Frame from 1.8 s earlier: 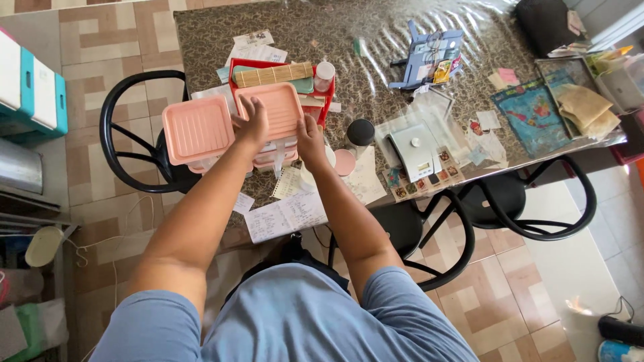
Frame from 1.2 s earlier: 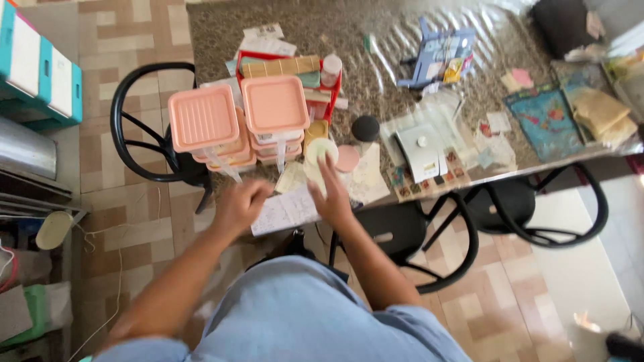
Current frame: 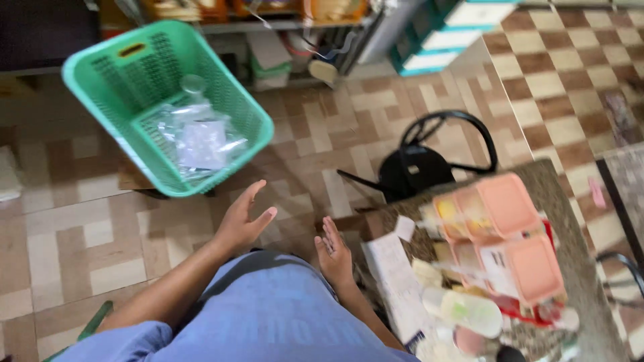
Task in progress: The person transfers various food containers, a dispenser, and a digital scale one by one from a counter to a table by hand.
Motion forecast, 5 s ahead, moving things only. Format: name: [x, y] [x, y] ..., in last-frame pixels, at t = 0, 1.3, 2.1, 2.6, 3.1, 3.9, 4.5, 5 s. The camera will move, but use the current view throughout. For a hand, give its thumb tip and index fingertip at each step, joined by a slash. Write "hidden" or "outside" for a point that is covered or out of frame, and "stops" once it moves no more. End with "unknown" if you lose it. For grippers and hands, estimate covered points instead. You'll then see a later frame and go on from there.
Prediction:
left hand: [271, 213]/[260, 185] outside outside outside outside outside outside outside
right hand: [317, 239]/[326, 219] outside outside outside outside outside outside outside

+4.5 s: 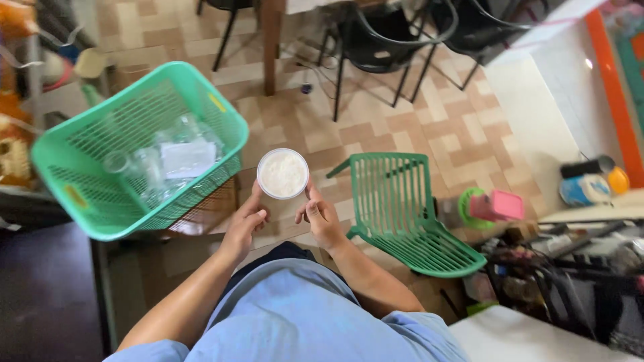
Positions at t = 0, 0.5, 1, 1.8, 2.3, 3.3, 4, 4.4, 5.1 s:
round clear tub of cream powder: [283, 174] [352, 143] [329, 47] outside outside outside outside outside hidden
left hand: [263, 214]/[261, 181] [331, 179]/[330, 147] [310, 81]/[309, 57] [297, 13]/outside outside outside outside [270, 67]/[253, 76] [309, 220]/[295, 234]
right hand: [311, 202]/[305, 176] [361, 166]/[367, 147] [338, 70]/[344, 48] outside outside outside outside [282, 6]/outside [287, 176]/[254, 182]

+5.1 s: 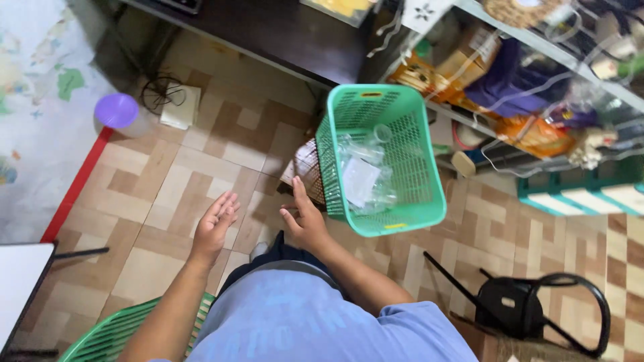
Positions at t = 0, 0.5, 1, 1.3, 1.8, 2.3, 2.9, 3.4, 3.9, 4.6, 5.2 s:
round clear tub with pink spoon: hidden hidden outside outside outside outside [312, 30] [276, 191] [316, 283] [461, 340] outside
left hand: [231, 207]/[230, 190] [191, 169]/[196, 160] [203, 41]/[216, 35] [231, 6]/[241, 6] outside outside [280, 18]/[304, 39] [263, 149]/[281, 179] [313, 243]/[323, 265] [451, 293]/[440, 311] outside
right hand: [285, 213]/[297, 178] [244, 162]/[249, 128] [253, 54]/[266, 25] [276, 19]/outside outside outside [305, 38]/[323, 62] [246, 211]/[274, 223] [279, 291]/[291, 289] [433, 342]/[440, 351] outside

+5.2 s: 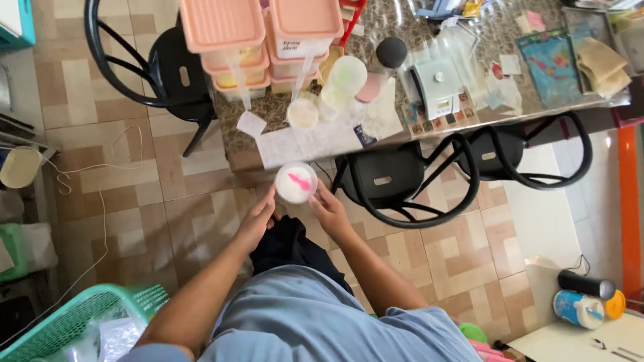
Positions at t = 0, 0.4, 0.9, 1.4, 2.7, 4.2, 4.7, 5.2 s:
round clear tub with pink spoon: [296, 183] [303, 116] [304, 109] stops
left hand: [270, 200]/[276, 185] [286, 128]/[284, 122] [270, 131]/[262, 119] [167, 304]/[168, 282] outside outside outside outside
right hand: [311, 200]/[314, 178] [315, 136]/[318, 120] [323, 147]/[326, 132] [234, 235]/[225, 207] outside outside outside outside

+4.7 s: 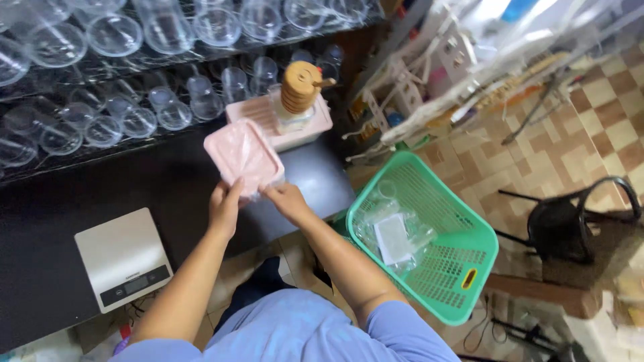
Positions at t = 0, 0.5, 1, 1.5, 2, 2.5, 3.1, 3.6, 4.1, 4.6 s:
small pink-lidded container with plastic liner: [245, 158] [358, 261] outside outside outside outside [613, 338] [618, 316] [630, 315] [630, 315]
left hand: [238, 182]/[240, 176] [347, 283]/[341, 272] outside outside outside outside [597, 347]/[582, 334] [580, 331]/[568, 323] [601, 341]/[594, 326] outside
right hand: [263, 188]/[268, 199] [363, 296]/[355, 297] outside outside outside outside [611, 352]/[597, 346] [614, 327]/[599, 324] [578, 321]/[584, 317] outside

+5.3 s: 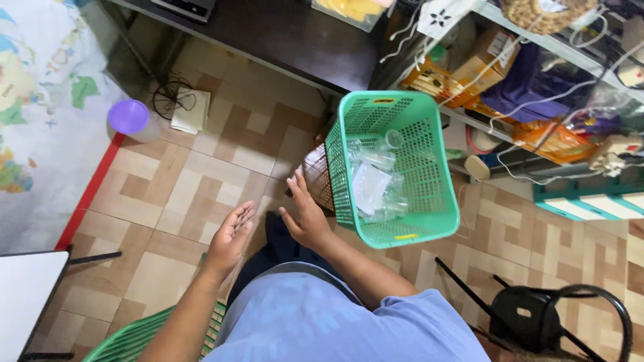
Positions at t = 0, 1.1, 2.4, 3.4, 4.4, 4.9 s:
round wooden jar with spoon: hidden outside outside [260, 223] outside outside
left hand: [248, 223]/[251, 203] [289, 45]/[291, 35] outside [254, 197]/[285, 217] [376, 354]/outside outside
right hand: [281, 211]/[290, 180] [319, 51]/[341, 32] outside [249, 207]/[267, 253] [366, 360]/outside outside

